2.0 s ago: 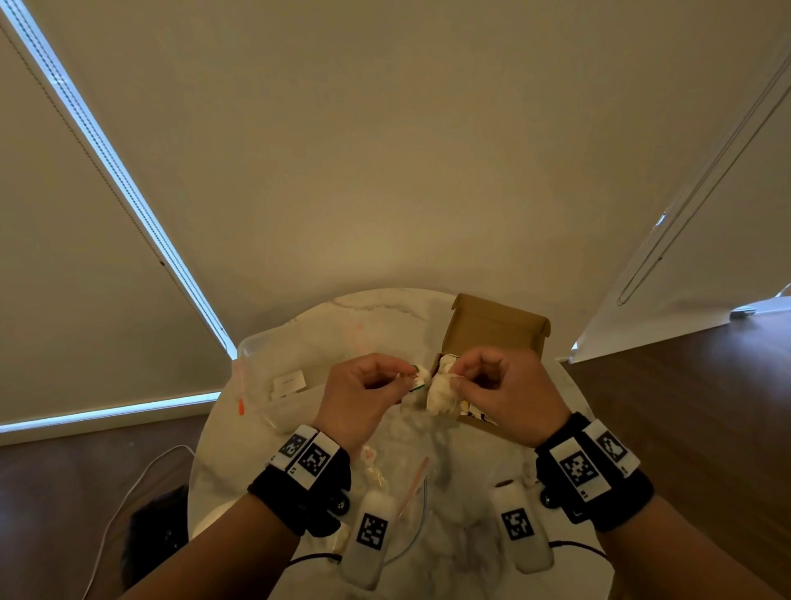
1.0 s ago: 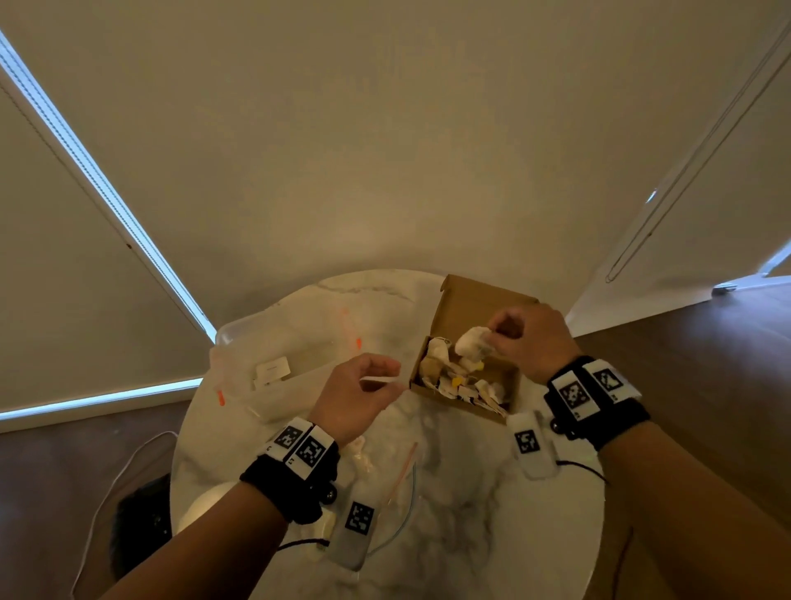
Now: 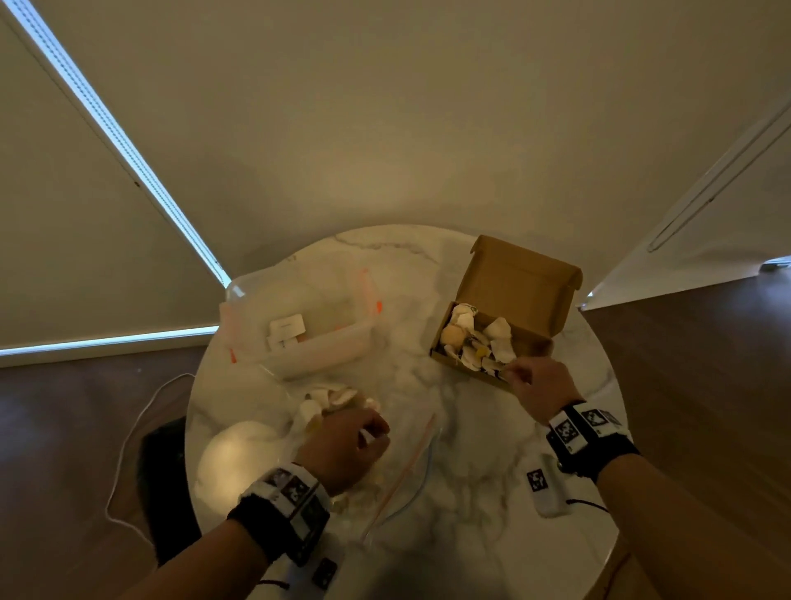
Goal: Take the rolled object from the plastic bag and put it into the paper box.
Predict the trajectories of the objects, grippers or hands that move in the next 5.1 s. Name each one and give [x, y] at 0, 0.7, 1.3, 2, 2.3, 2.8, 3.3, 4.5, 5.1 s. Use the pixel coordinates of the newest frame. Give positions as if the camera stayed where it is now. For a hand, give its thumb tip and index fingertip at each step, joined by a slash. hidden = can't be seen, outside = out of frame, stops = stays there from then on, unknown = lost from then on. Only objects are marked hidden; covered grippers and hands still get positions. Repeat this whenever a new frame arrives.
clear plastic zip bag: [377, 468] [349, 473] [329, 467] [332, 475] [342, 471] [352, 472] [348, 463] [348, 452] [348, 448]
left hand: [389, 436]/[389, 431] [337, 482]/[347, 442] [323, 518]/[346, 482] [270, 455]/[260, 467] [284, 430]/[284, 435] [285, 428]/[288, 429] [278, 408]/[279, 408] [363, 490]/[371, 433] [352, 481]/[353, 425]
right hand: [509, 374]/[503, 372] [422, 532]/[395, 508] [345, 503]/[345, 483] [406, 438]/[401, 454] [421, 449]/[419, 462] [387, 474]/[390, 478] [419, 428]/[421, 437] [376, 478]/[355, 449] [378, 476]/[373, 470]

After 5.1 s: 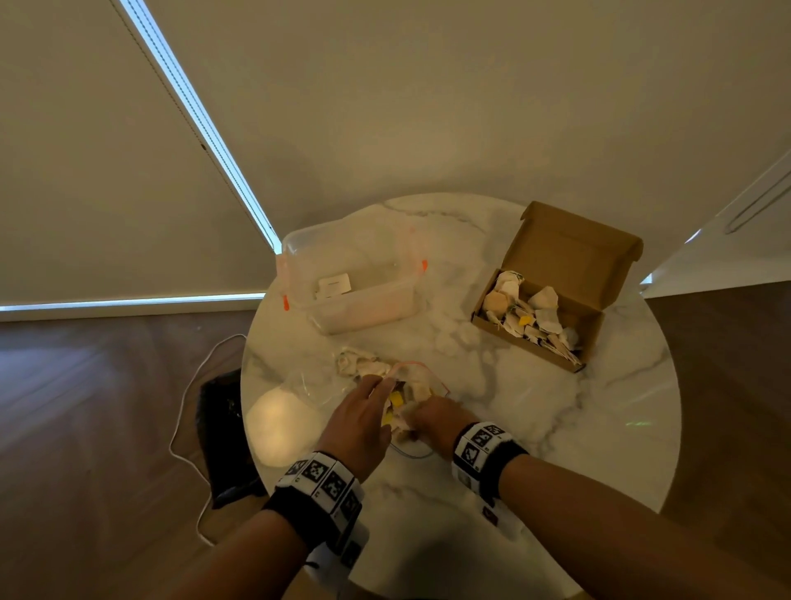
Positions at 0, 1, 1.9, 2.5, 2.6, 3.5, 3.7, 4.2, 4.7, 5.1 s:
clear plastic zip bag: [389, 391] [422, 402] stops
beige tea bag with round white tag: hidden [509, 340] [500, 292] [500, 294] [501, 294] [551, 262] [524, 273] [521, 261] [585, 290] [582, 313]
tea bag with yellow tag: hidden [496, 324] [477, 278] [479, 286] [481, 288] [487, 262] [496, 268] [513, 306] [471, 290] [456, 292]
tea bag with yellow tag: hidden hidden hidden hidden hidden [507, 296] [504, 301] [490, 302] [450, 281] [434, 283]
left hand: [392, 423]/[395, 372] [504, 324]/[512, 332] [483, 281]/[514, 278] [492, 288]/[518, 286] [497, 290]/[519, 286] [489, 298]/[503, 276] [500, 304]/[515, 281] [505, 306]/[512, 289] [462, 292]/[469, 274] [448, 293]/[452, 274]
right hand: [416, 425]/[411, 421] [503, 334]/[500, 330] [500, 286]/[512, 277] [503, 293]/[507, 275] [505, 293]/[509, 283] [570, 253]/[562, 240] [546, 260]/[545, 251] [533, 246]/[527, 230] [586, 282]/[587, 274] [585, 306]/[587, 303]

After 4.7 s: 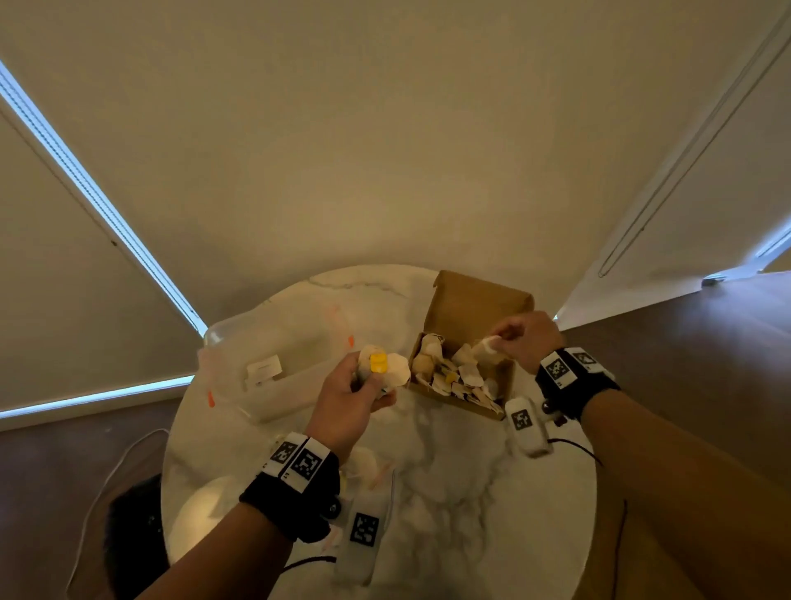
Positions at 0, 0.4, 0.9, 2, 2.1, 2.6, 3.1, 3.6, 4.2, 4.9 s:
beige tea bag with round white tag: [489, 351] [495, 367] hidden hidden hidden hidden hidden hidden hidden hidden
tea bag with yellow tag: [391, 370] [378, 371] [403, 373] [434, 377] [432, 381] [404, 375] [415, 362] [413, 334] [409, 317] [418, 371]
tea bag with yellow tag: [371, 364] [358, 366] [382, 370] [363, 384] [369, 391] hidden hidden hidden hidden hidden
left hand: [383, 373]/[387, 355] [371, 374]/[373, 355] [386, 371]/[398, 358] [348, 336]/[375, 359] [381, 334]/[381, 369] [397, 366]/[396, 364] [407, 355]/[410, 357] [400, 313]/[402, 317] [395, 299]/[397, 302] [410, 349]/[411, 358]
right hand: [489, 344]/[488, 338] [496, 361]/[498, 357] [467, 356]/[464, 354] [438, 346]/[428, 346] [432, 350]/[422, 350] [423, 372]/[429, 375] [418, 370]/[418, 387] [416, 396]/[404, 417] [422, 407]/[422, 401] [419, 333]/[417, 323]

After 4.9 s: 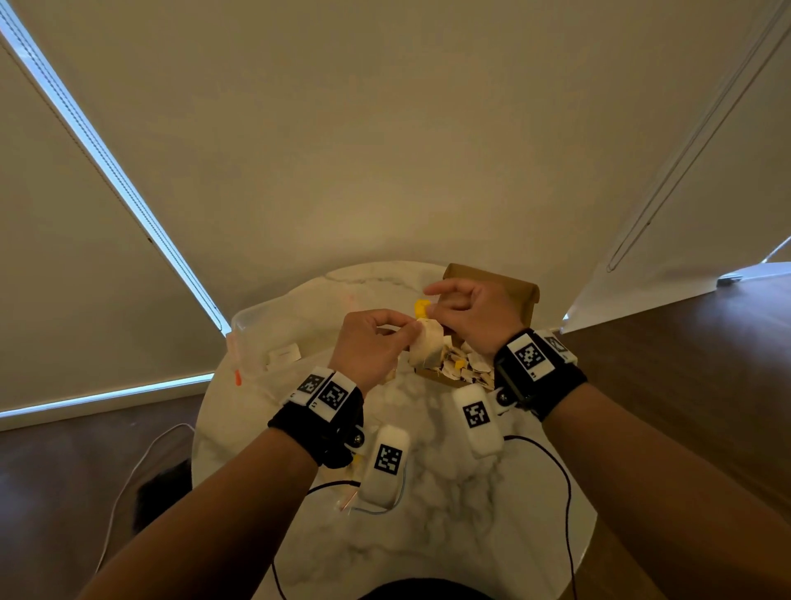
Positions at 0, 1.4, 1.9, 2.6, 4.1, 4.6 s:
tea bag with yellow tag: [425, 340] [425, 333] [427, 337] [408, 317] [424, 332] [421, 341]
left hand: [417, 320]/[419, 328] [420, 313]/[422, 317] [405, 292]/[419, 315] [373, 275]/[423, 301] [423, 333]/[408, 304] [427, 333]/[411, 302]
right hand: [426, 306]/[424, 298] [430, 319]/[434, 306] [430, 323]/[443, 311] [391, 320]/[408, 342] [436, 319]/[443, 310] [427, 323]/[426, 318]

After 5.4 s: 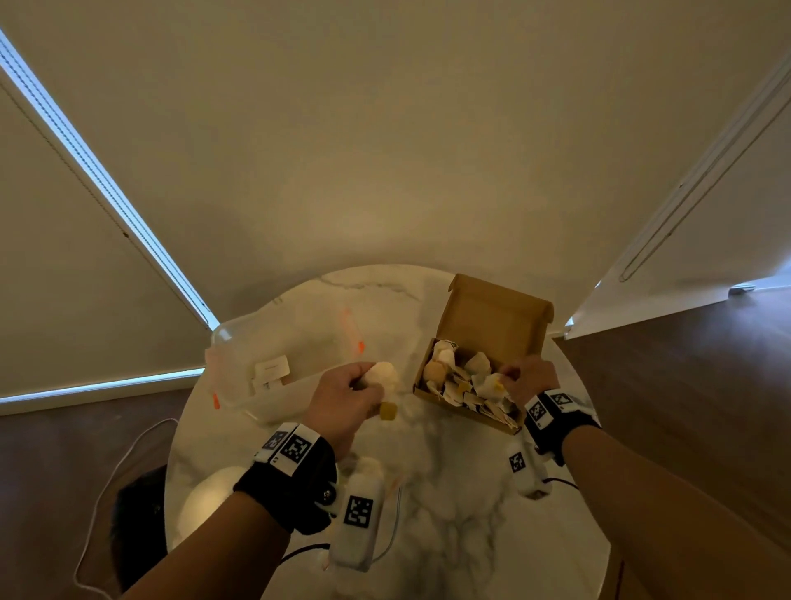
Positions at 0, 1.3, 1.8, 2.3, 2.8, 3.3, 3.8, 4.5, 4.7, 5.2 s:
tea bag with yellow tag: [382, 380] [413, 377] [415, 313] [420, 300] [420, 331] [422, 368] stops
left hand: [380, 394]/[388, 369] [413, 359]/[417, 356] [411, 324]/[408, 290] [414, 313]/[413, 280] [413, 346]/[412, 312] [415, 383]/[416, 348] [419, 375]/[420, 337] [414, 376]/[417, 338] [417, 376]/[420, 337] [418, 362]/[415, 334]
right hand: [503, 373]/[502, 372] [453, 342]/[451, 349] [429, 408]/[423, 405] [434, 418]/[434, 411] [443, 360]/[433, 363] [426, 328]/[428, 324] [433, 351]/[433, 346] [446, 354]/[440, 334] [439, 351]/[438, 332] [421, 347]/[434, 350]

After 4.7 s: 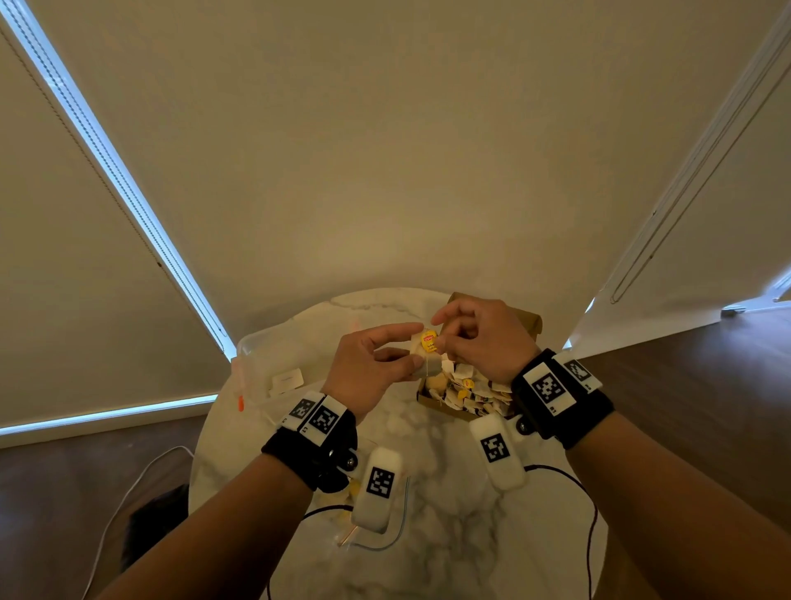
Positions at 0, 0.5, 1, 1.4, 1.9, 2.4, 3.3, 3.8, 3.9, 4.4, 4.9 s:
clear plastic zip bag: [352, 499] [352, 499] [352, 499] [352, 499] [352, 499] [352, 499] [347, 484] [346, 478] [346, 478] [350, 483] [367, 499]
tea bag with yellow tag: [425, 346] [422, 348] [421, 364] [435, 363] [492, 381] [474, 375] [474, 375] [474, 375] [474, 375] [474, 375] hidden
grayish rolled tea bag: hidden hidden hidden hidden hidden hidden hidden hidden hidden [370, 474] [403, 438]
left hand: [419, 362]/[421, 329] [420, 350]/[417, 328] [422, 352]/[423, 348] [434, 356]/[434, 356] [392, 394]/[395, 395] [380, 517]/[367, 488] [324, 480]/[341, 449] [338, 487]/[359, 464] [339, 487]/[358, 463] [336, 479]/[350, 449] [407, 459]/[413, 416]
right hand: [437, 341]/[435, 326] [422, 336]/[433, 339] [424, 343]/[426, 344] [439, 350]/[440, 348] [500, 377]/[500, 375] [447, 452]/[449, 456] [383, 510]/[368, 501] [369, 501]/[353, 455] [364, 486]/[355, 457] [375, 485]/[380, 486] [409, 448]/[418, 457]

